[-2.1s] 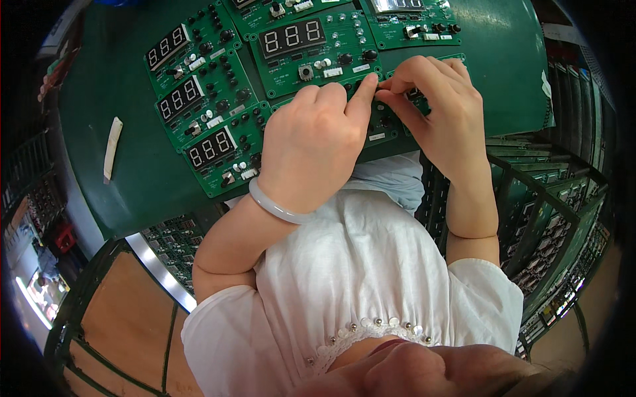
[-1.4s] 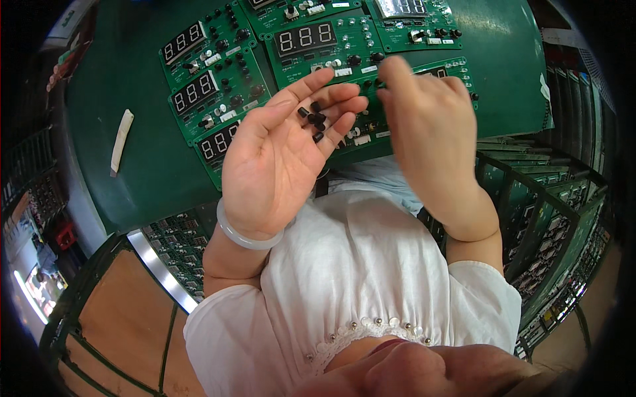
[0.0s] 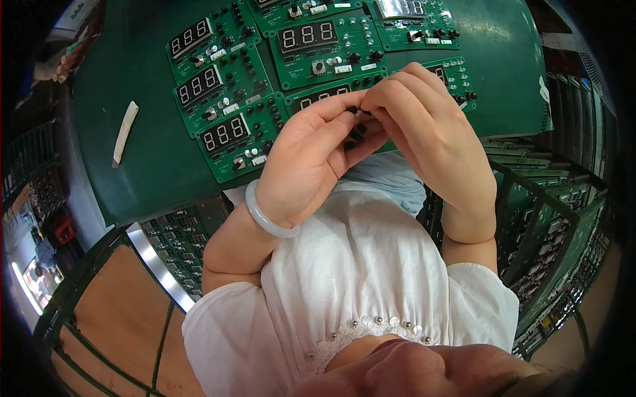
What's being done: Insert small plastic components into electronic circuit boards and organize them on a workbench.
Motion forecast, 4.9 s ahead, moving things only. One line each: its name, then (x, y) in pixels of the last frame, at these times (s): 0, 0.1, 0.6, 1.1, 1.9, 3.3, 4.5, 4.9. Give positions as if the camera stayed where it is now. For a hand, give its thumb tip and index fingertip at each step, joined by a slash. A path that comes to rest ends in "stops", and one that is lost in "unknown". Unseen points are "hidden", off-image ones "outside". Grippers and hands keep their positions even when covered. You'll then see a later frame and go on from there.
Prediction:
handful of small black plastic caps: (356, 129) (358, 132) (360, 130) (364, 140) (368, 132) (370, 126) hidden hidden
left hand: (347, 112)/(381, 96) (351, 114)/(384, 99) (355, 115)/(386, 92) (364, 123)/(389, 102) (364, 134)/(382, 90) (361, 142)/(369, 72) (346, 105)/(356, 98) (343, 105)/(357, 97)
right hand: (382, 113)/(378, 102) (381, 115)/(377, 104) (383, 122)/(376, 105) (379, 123)/(371, 112) (394, 127)/(391, 113) (388, 137)/(390, 117) (400, 99)/(398, 89) (395, 106)/(390, 95)

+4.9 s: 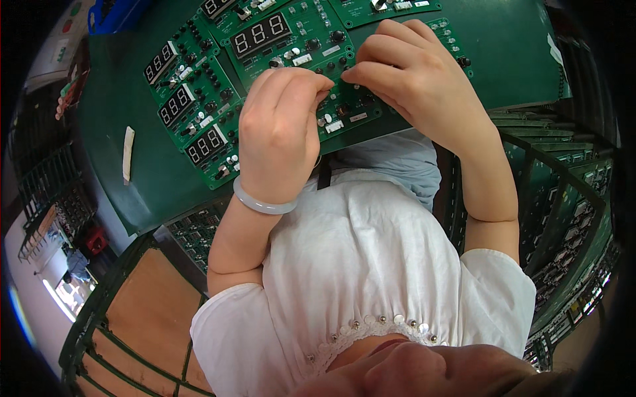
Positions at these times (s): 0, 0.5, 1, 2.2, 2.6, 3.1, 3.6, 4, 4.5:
left hand: (313, 96)/(324, 86) (311, 93)/(323, 84) (312, 95)/(324, 84) (321, 124)/(331, 98) (323, 124)/(323, 95) (327, 138)/(332, 103) (327, 130)/(335, 97) (328, 129)/(331, 94) (310, 101)/(309, 64)
right hand: (374, 87)/(365, 76) (376, 88)/(380, 83) (364, 81)/(373, 75) (398, 110)/(363, 81) (386, 110)/(360, 80) (382, 125)/(372, 92) (387, 118)/(374, 87) (356, 110)/(358, 67) (354, 106)/(342, 64)

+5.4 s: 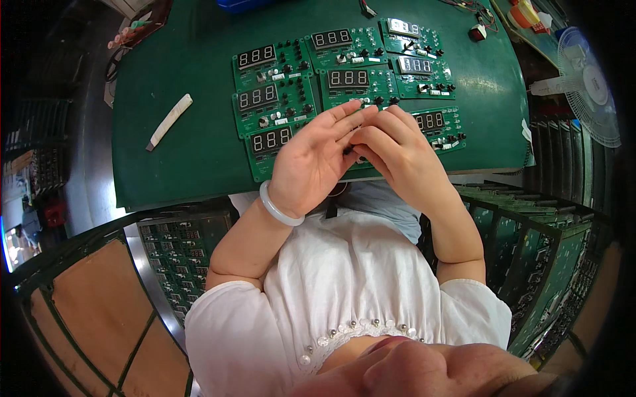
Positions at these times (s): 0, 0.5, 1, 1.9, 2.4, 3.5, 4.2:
left hand: (328, 119)/(360, 104) (344, 158)/(340, 78) (337, 153)/(327, 75) (330, 151)/(347, 121) (374, 159)/(367, 108) unknown
right hand: (364, 155)/(364, 143) (358, 153)/(351, 137) (354, 155)/(351, 140) (383, 74)/(383, 69) (387, 75)/(385, 71) (381, 70)/(383, 63) (386, 73)/(384, 68)

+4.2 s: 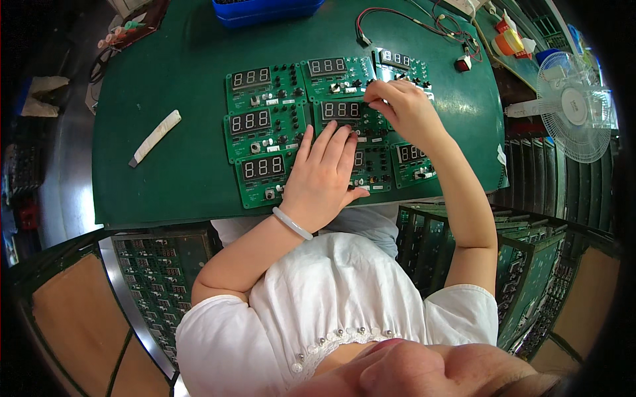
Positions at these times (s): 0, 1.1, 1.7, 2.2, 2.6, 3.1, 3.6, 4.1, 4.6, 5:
green circuit board with display: (265, 86) (265, 86) (264, 87) (224, 84) stops
green circuit board with display: (265, 131) (235, 134) (224, 137) stops
green circuit board with display: (265, 178) (225, 185) (236, 186) (236, 186) (236, 186) (234, 183) (237, 188) (231, 187) stops
green circuit board with display: (339, 76) (339, 76) (337, 76) (308, 83) stops
green circuit board with display: (353, 119) (307, 129) (301, 131) stops
green circuit board with display: (370, 168) (327, 178) (314, 178) (314, 178) (314, 178) (308, 178) (304, 182) (313, 179) stops
right hand: (376, 102)/(375, 97) (325, 113)/(321, 107) (345, 91)/(332, 57) (313, 96)/(305, 62) (310, 101)/(302, 66) (317, 205)/(291, 166) (316, 208)/(292, 170) (302, 5)/outside outside outside

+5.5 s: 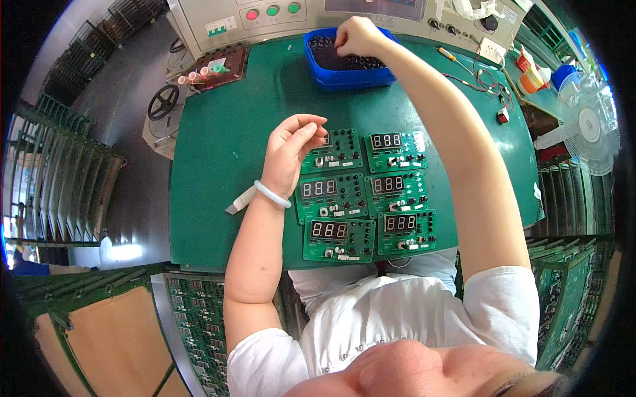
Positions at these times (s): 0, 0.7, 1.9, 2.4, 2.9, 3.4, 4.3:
green circuit board with display: hidden hidden (464, 167) (449, 167) (443, 176) (447, 185) (447, 185)
handful of small black plastic caps: (340, 50) (317, 141) hidden hidden hidden hidden hidden
left hand: (312, 124)/(322, 120) (300, 127)/(319, 124) (276, 122)/(287, 115) (272, 120)/(284, 112) (265, 119)/(274, 111) (264, 120)/(274, 112) (359, 99)/(342, 141)
right hand: (340, 55)/(339, 47) (327, 148)/(313, 145) (478, 180)/(486, 165) (461, 182)/(472, 164) (439, 187)/(438, 161) (467, 206)/(478, 177) (447, 157)/(445, 141)

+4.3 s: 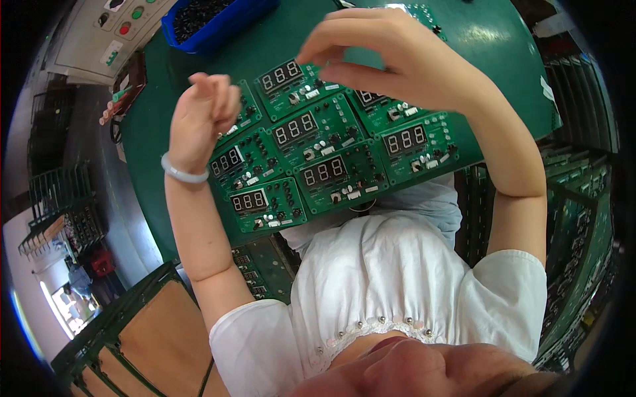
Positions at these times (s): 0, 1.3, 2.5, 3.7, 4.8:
left hand: (190, 69)/(211, 114) (258, 52)/(281, 61) (258, 50)/(287, 70) (257, 51)/(275, 46) (281, 68)/(285, 67)
right hand: (337, 72)/(326, 51) (316, 57)/(316, 55) (286, 61)/(288, 51) (319, 48)/(313, 43) (328, 49)/(326, 39)

